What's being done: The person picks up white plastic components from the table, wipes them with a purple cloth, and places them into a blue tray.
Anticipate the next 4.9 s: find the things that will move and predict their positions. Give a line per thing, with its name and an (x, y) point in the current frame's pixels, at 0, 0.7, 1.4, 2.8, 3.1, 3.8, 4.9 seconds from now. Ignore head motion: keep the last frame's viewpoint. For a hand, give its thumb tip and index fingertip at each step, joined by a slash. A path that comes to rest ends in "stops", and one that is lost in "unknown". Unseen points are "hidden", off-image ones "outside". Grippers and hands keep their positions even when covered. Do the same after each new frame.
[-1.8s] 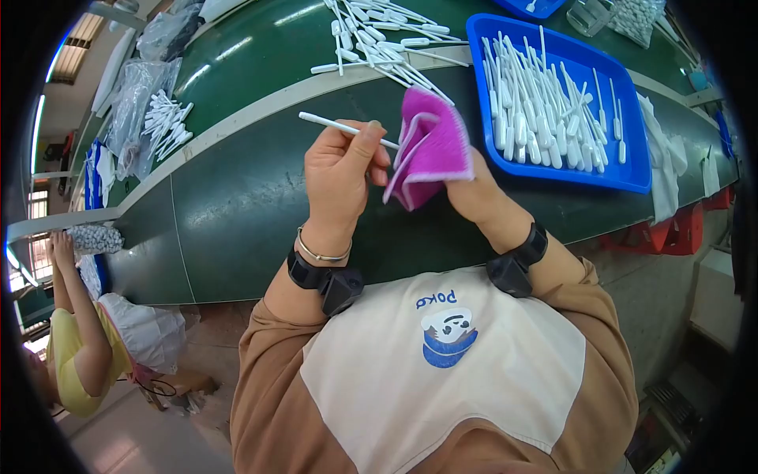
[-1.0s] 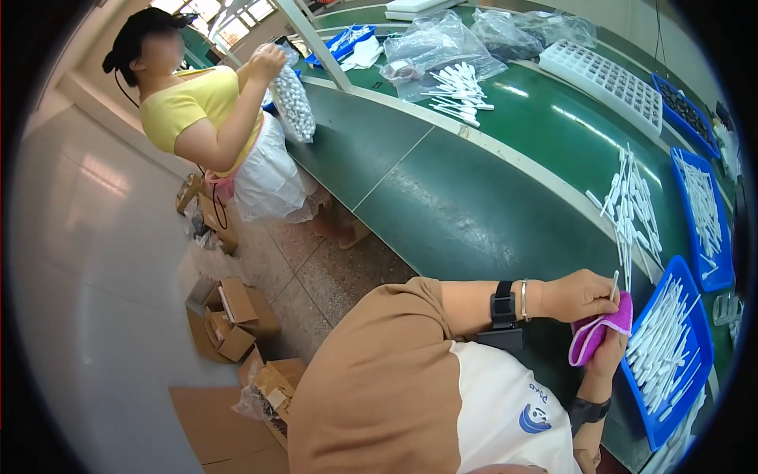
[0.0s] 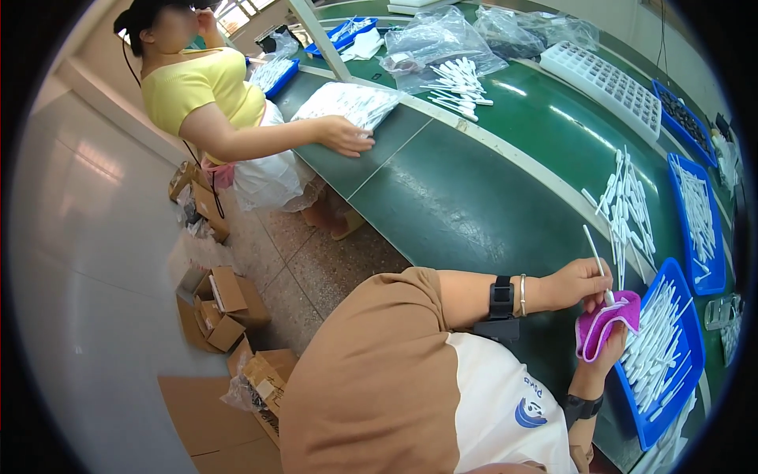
purple cloth: (606, 322) (608, 323) (553, 314) (573, 317) stops
white plastic stem component: (598, 267) (596, 250) (658, 279) hidden hidden hidden hidden
left hand: (607, 282)/(605, 288) (600, 256)/(601, 262) (660, 298)/(643, 301) (477, 123)/(475, 112) (478, 126)/(476, 115) (480, 126)/(481, 115) outside
right hand: (623, 314)/(615, 297) (626, 313)/(620, 300) (571, 292)/(566, 282) (586, 303)/(579, 293) (589, 305)/(582, 294) (589, 305)/(583, 294) (585, 300)/(578, 290)

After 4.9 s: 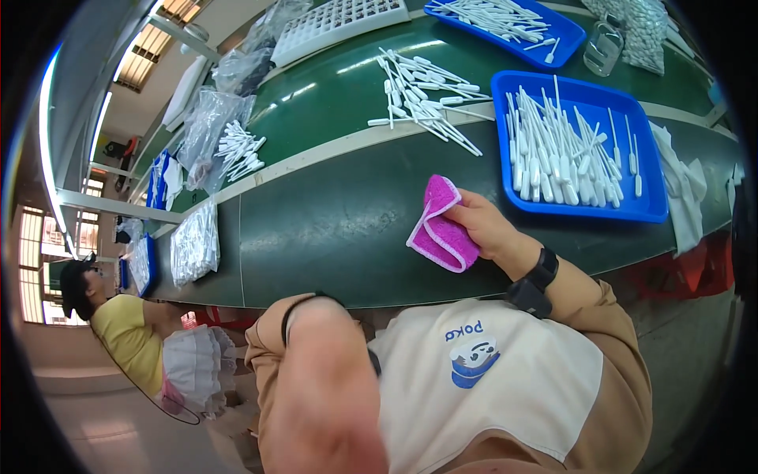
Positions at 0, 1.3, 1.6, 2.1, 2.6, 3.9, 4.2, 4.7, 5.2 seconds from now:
purple cloth: (442, 225) (507, 140) (465, 177) (450, 198) (451, 201) (503, 157) (492, 141) (470, 173) (471, 193)
white plastic stem component: (390, 121) (417, 151) (427, 152) (472, 168) (471, 167) (457, 190) (413, 147) (421, 154) (434, 186)
left hand: (379, 460)/outside (421, 182)/(423, 185) (429, 192)/(432, 193) (454, 218)/(452, 203) (451, 202)/(453, 192) (442, 210)/(456, 231) (419, 185)/(439, 191) (419, 188)/(437, 186) (443, 213)/(459, 216)
right hand: (438, 202)/(427, 200) (547, 153)/(519, 122) (496, 171)/(465, 147) (457, 188)/(450, 169) (456, 196)/(448, 178) (534, 142)/(515, 125) (480, 179)/(466, 160) (488, 165)/(466, 156) (476, 179)/(454, 178)

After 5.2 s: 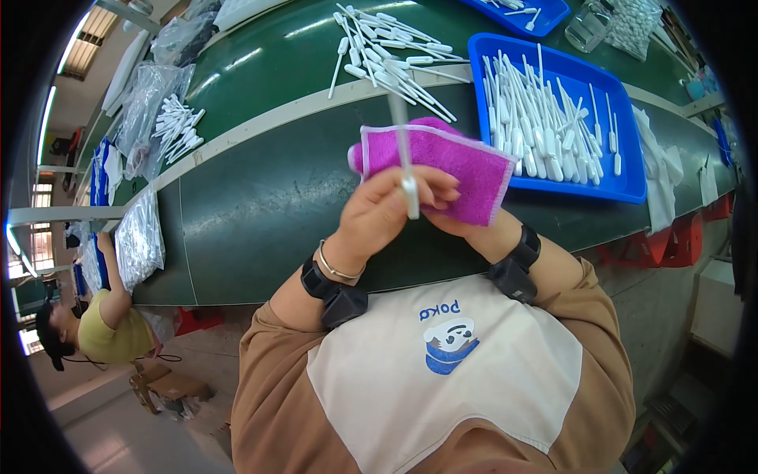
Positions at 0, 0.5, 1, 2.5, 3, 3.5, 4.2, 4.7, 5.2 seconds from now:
purple cloth: (444, 166) (428, 153) (401, 215) (442, 148) (423, 209) (418, 195) (415, 186) (417, 175) (408, 151)
white plastic stem component: (404, 160) (457, 121) (361, 166) (490, 197) (529, 97) hidden hidden hidden hidden
white plastic stem component: (338, 65) (338, 65) (338, 65) (338, 65) (338, 65) (338, 65) (338, 65) (325, 61) (299, 41)
left hand: (416, 192)/(435, 195) (416, 192)/(418, 191) (344, 149)/(358, 155) (485, 191)/(488, 185) (538, 89)/(531, 101) (335, 44)/(345, 42) (319, 57)/(328, 57) (306, 61)/(316, 58) (285, 51)/(290, 48)
right hand: (449, 150)/(425, 149) (438, 149)/(424, 132) (412, 193)/(392, 174) (432, 146)/(416, 150) (407, 168)/(394, 166) (405, 171)/(392, 174) (405, 161)/(395, 166) (409, 151)/(399, 157) (419, 129)/(401, 123)

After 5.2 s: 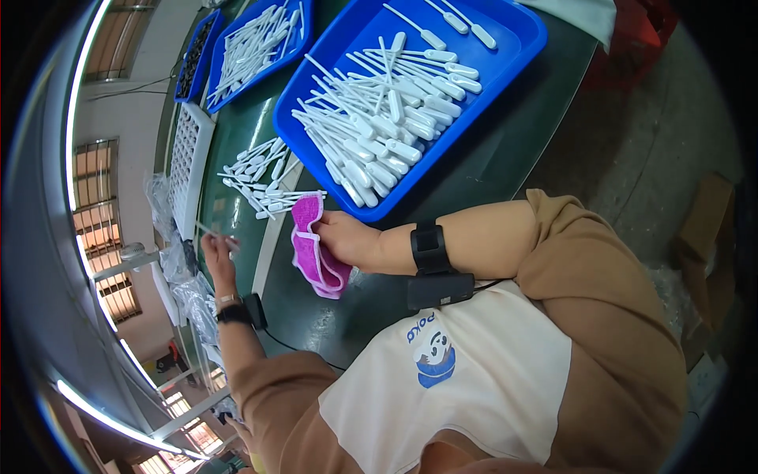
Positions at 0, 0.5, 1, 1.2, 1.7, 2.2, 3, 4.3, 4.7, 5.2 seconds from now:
purple cloth: (316, 249) (305, 254) (309, 243) (308, 221) (309, 229) (312, 269) (312, 227) (307, 244) (324, 266) (349, 298)
white plastic stem component: (216, 236) (251, 247) (300, 261) (324, 267) (310, 258) (295, 248) (329, 249) (291, 242) (308, 220) (293, 291)
left hand: (222, 235)/(224, 229) (328, 258)/(313, 244) (336, 265)/(329, 254) (336, 273)/(344, 261) (341, 269)/(354, 258) (332, 273)/(316, 255) (345, 266)/(346, 262) (312, 274)/(324, 267) (323, 262)/(320, 250) (296, 280)/(305, 277)
right hand: (305, 231)/(296, 236) (302, 246)/(290, 235) (305, 228)/(293, 220) (312, 194)/(296, 189) (310, 206)/(294, 203) (318, 264)/(302, 255) (318, 211)/(301, 203) (319, 239)/(304, 230) (318, 253)/(309, 248) (333, 285)/(325, 282)

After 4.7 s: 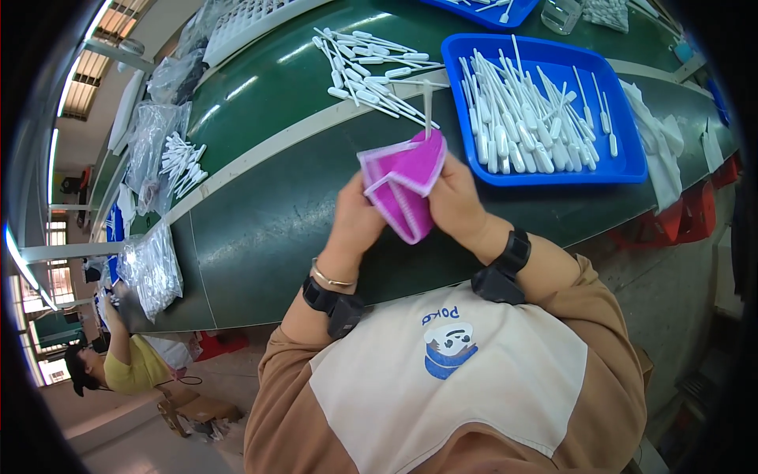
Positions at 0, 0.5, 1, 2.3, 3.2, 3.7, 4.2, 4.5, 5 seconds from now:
purple cloth: (404, 184) (396, 233) (418, 185) (508, 205) (498, 222) (495, 221) (505, 204) (508, 155) (451, 191)
white plastic stem component: (428, 133) (360, 182) (325, 181) (497, 148) (569, 118) (585, 123) hidden hidden hidden
white plastic stem component: (558, 110) (558, 110) (558, 110) (558, 110) (560, 113) (561, 114) (476, 25) (395, 110) (407, 152)
left hand: (389, 180)/(391, 168) (362, 176)/(371, 180) (303, 170)/(312, 174) (477, 122)/(476, 133) (557, 90)/(547, 83) (557, 108)/(550, 101) (483, 24)/(485, 31) (383, 99)/(394, 99) (406, 141)/(415, 150)
right hand: (414, 168)/(400, 157) (392, 209)/(377, 200) (424, 154)/(404, 151) (512, 190)/(496, 176) (499, 206)/(488, 196) (498, 199)/(488, 189) (520, 189)/(501, 172) (530, 149)/(506, 125) (460, 181)/(452, 161)

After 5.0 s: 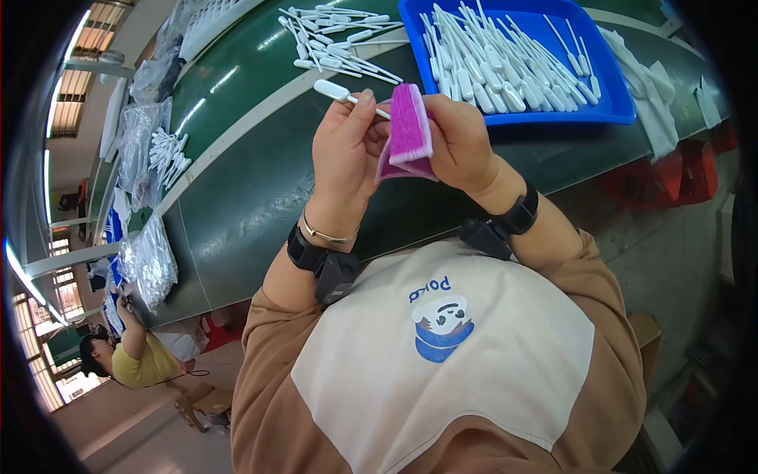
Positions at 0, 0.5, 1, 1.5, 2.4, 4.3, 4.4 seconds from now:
purple cloth: (407, 134) (433, 133) (422, 138) (409, 189) (364, 134) (417, 89) (410, 90)
white plastic stem component: (361, 103) (364, 107) (357, 71) (548, 60) hidden hidden hidden
white plastic stem component: hidden hidden hidden hidden (314, 60) (407, 147) (406, 145)
left hand: (358, 92)/(369, 100) (349, 93)/(359, 102) (351, 54)/(359, 62) (524, 57)/(532, 61) (304, 47)/(298, 54) (401, 165)/(405, 164) (399, 165)/(402, 162)
right hand: (415, 122)/(406, 105) (454, 99)/(424, 93) (436, 104)/(412, 99) (400, 142)/(385, 132) (374, 95)/(348, 96) (439, 64)/(418, 57) (424, 74)/(406, 67)

